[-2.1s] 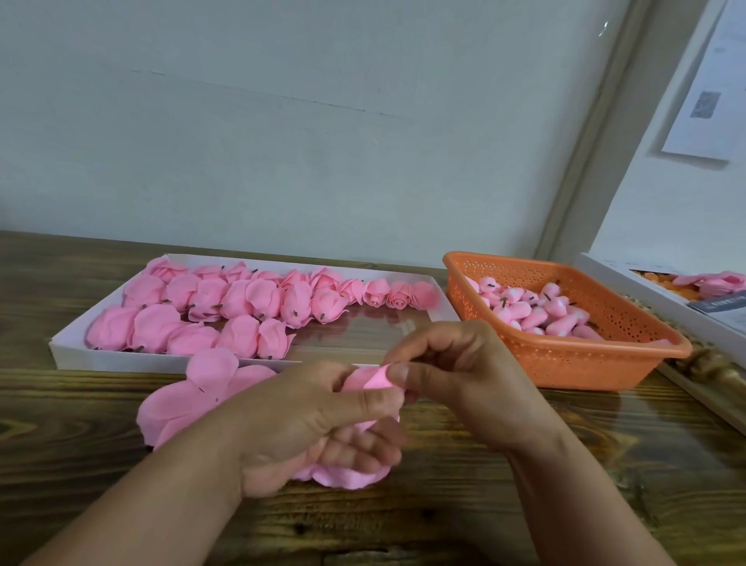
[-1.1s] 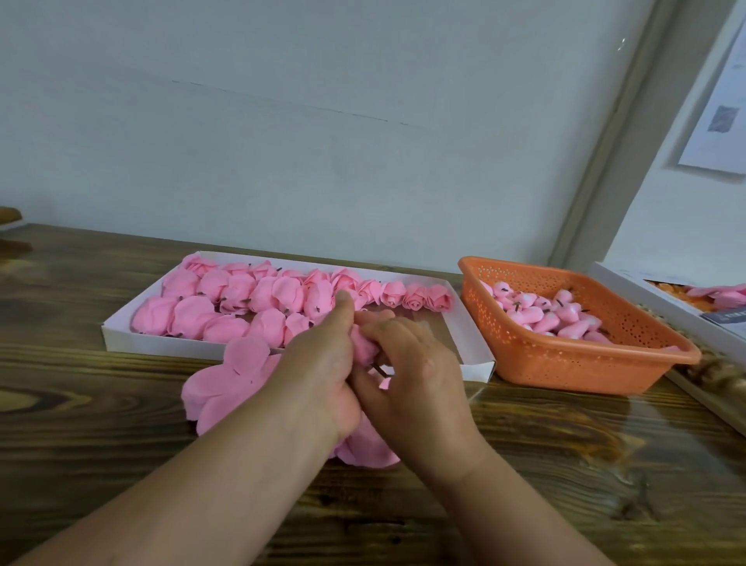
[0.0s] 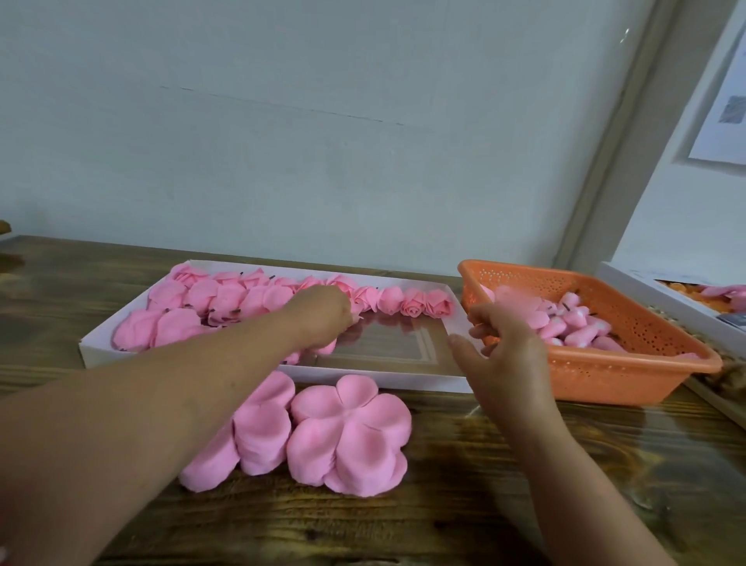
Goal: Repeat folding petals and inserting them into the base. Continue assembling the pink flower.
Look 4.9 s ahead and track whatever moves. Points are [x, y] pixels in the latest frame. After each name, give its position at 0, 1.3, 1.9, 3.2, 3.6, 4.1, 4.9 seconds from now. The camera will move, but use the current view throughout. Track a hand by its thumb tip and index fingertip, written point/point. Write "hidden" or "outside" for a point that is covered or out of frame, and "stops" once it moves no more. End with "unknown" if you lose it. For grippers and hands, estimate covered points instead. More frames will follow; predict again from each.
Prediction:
pink five-petal sheet: [247, 418] [247, 418] [247, 418] [233, 414] [233, 389] [315, 334] [364, 323]
pink foam bud with stem: hidden hidden [569, 285] [528, 294] [525, 289] [464, 251] [416, 304]
left hand: [351, 310]/[332, 329] [354, 331]/[337, 338] [264, 372]/[266, 368] [280, 374]/[275, 384] [261, 352]/[263, 357] [314, 294]/[298, 305] [343, 296]/[352, 294]
right hand: [451, 328]/[466, 304] [565, 343]/[577, 326] [574, 289]/[576, 294] [528, 296]/[536, 304] [526, 289]/[529, 295] [463, 253]/[457, 258] [405, 316]/[399, 298]

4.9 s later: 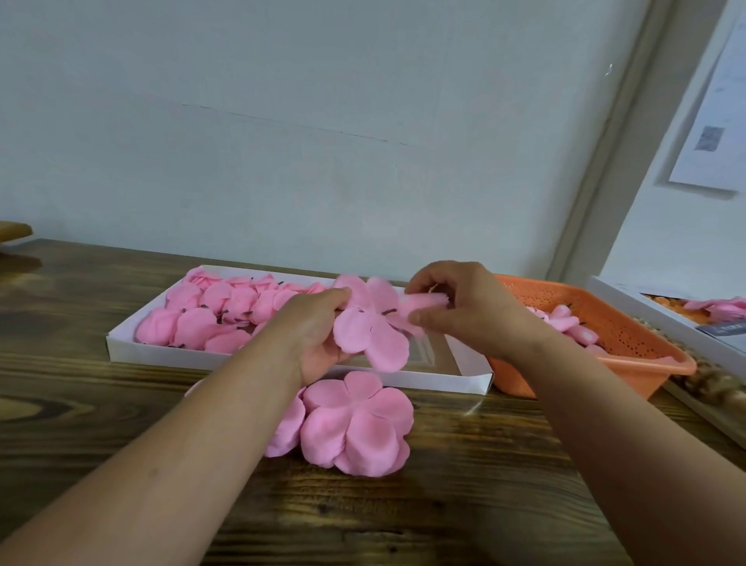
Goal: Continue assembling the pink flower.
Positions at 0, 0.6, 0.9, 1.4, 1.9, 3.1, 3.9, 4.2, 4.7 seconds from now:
pink five-petal sheet: [373, 321] [376, 325] [367, 321] [366, 345] [377, 344] [384, 344] [371, 353] [370, 354] [393, 364]
pink foam bud with stem: [420, 305] [409, 306] [399, 313] [372, 333] [391, 330] [389, 335] [382, 345] [381, 349] [393, 352]
left hand: [353, 297]/[361, 296] [356, 301]/[366, 302] [369, 299]/[379, 308] [359, 323]/[368, 333] [380, 348]/[390, 335] [384, 339]/[397, 319] [352, 340]/[361, 343] [351, 342]/[358, 340] [381, 346]/[399, 365]
right hand: [410, 316]/[405, 298] [406, 311]/[391, 303] [399, 312]/[386, 303] [385, 332]/[376, 330] [389, 335]/[394, 327] [385, 341]/[384, 309] [386, 344]/[385, 332] [384, 347]/[386, 341] [389, 350]/[385, 339]

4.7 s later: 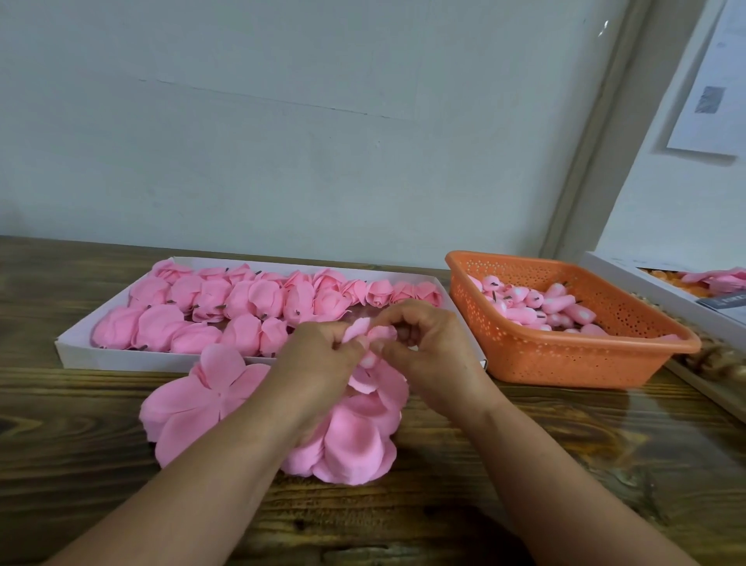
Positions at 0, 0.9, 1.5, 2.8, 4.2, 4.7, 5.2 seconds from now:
pink five-petal sheet: [373, 359] [382, 377] [380, 377] [394, 336] [372, 362] [368, 363] [371, 369]
left hand: [363, 338]/[382, 358] [358, 335]/[379, 357] [388, 351]/[394, 355] [382, 331]/[385, 326] [365, 301]/[387, 341] [372, 333]/[384, 362] [379, 325]/[398, 343]
right hand: [372, 342]/[365, 331] [372, 352]/[372, 336] [380, 336]/[384, 338] [405, 309]/[410, 325] [381, 324]/[384, 339] [382, 326]/[385, 336] [381, 328]/[374, 325]

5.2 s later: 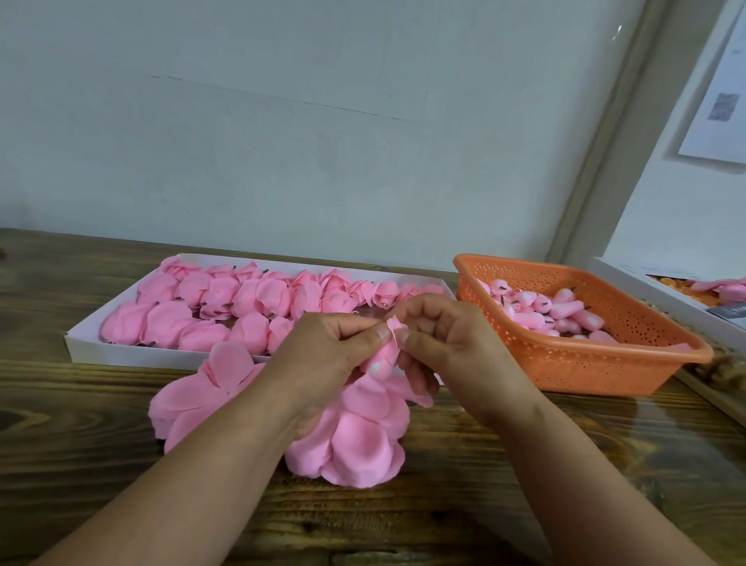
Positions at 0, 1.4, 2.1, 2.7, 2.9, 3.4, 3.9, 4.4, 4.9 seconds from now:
pink five-petal sheet: [381, 371] [370, 385] [375, 384] [383, 368] [385, 367] [387, 365] [405, 358] [412, 349] [407, 354]
left hand: [390, 327]/[410, 346] [405, 342]/[398, 345] [411, 352]/[403, 359] [400, 341]/[408, 349] [402, 336]/[416, 349] [402, 339]/[411, 347] [373, 352]/[399, 356] [393, 374]/[412, 330] [394, 339]/[391, 332]
right hand: [392, 330]/[385, 327] [399, 327]/[393, 340] [425, 352]/[444, 340] [417, 362]/[394, 334] [408, 342]/[400, 332] [404, 334]/[399, 328] [424, 325]/[426, 328] [425, 322]/[430, 325] [426, 333]/[420, 332]

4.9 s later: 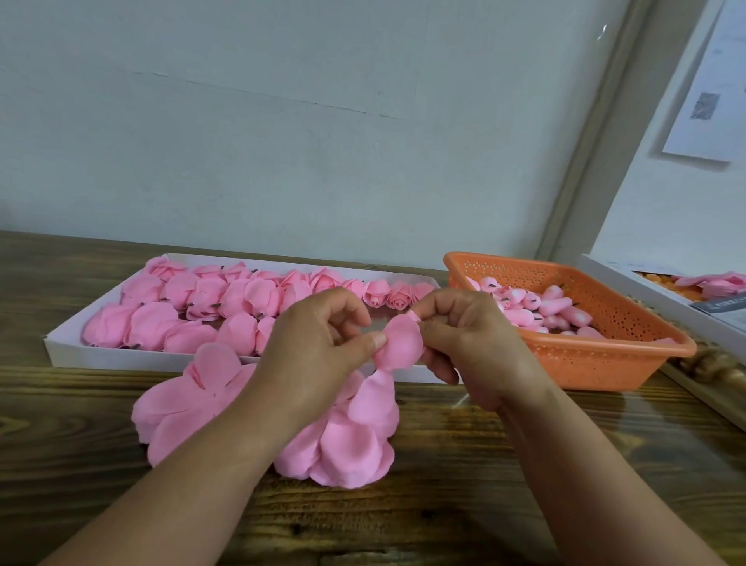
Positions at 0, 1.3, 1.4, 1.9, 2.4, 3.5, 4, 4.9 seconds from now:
pink five-petal sheet: [395, 352] [396, 343] [397, 343] [398, 348] [394, 344] [388, 356] [388, 358] [386, 368]
left hand: [382, 338]/[379, 330] [402, 342]/[392, 336] [398, 341]/[393, 345] [407, 337]/[413, 307] [394, 340]/[409, 311] [390, 340]/[402, 331] [394, 342]/[406, 333] [400, 353]/[409, 349]
right hand: [414, 331]/[408, 330] [410, 328]/[415, 331] [410, 327]/[418, 331] [399, 331]/[403, 335] [398, 326]/[402, 337] [398, 336]/[399, 329] [401, 317]/[409, 329] [386, 323]/[390, 336]

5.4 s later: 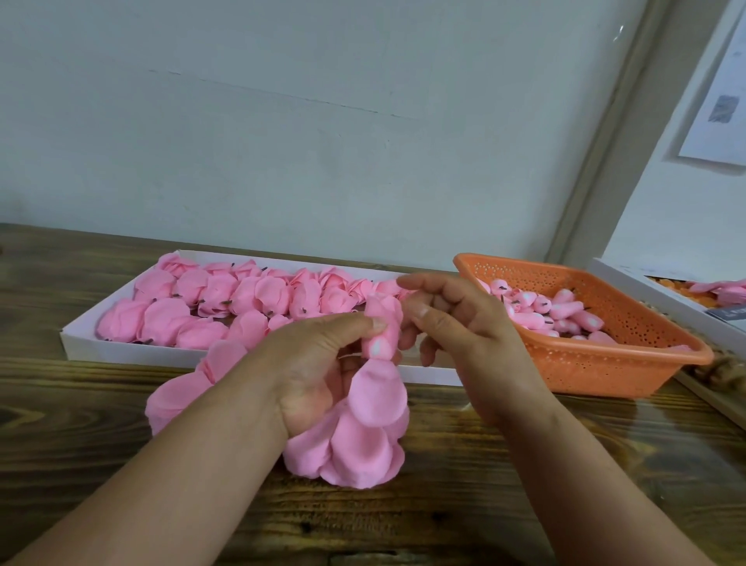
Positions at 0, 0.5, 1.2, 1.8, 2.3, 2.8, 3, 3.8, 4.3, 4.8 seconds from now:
pink five-petal sheet: [381, 348] [383, 324] [405, 319] [401, 322] [398, 306] [406, 319] [404, 323] [404, 329] [406, 350] hidden
left hand: [392, 339]/[401, 335] [398, 335]/[407, 326] [397, 315]/[417, 326] [393, 315]/[418, 314] [385, 301]/[419, 302] [396, 318]/[425, 315] [396, 323]/[423, 319] [406, 326]/[431, 327] [412, 347]/[428, 351] unknown
right hand: [412, 312]/[396, 290] [376, 347]/[369, 330] [382, 330]/[402, 326] [407, 306]/[414, 312] [415, 327]/[414, 281] [419, 319]/[420, 287] [406, 324]/[415, 295] [426, 319]/[421, 325] [407, 331]/[407, 324] unknown

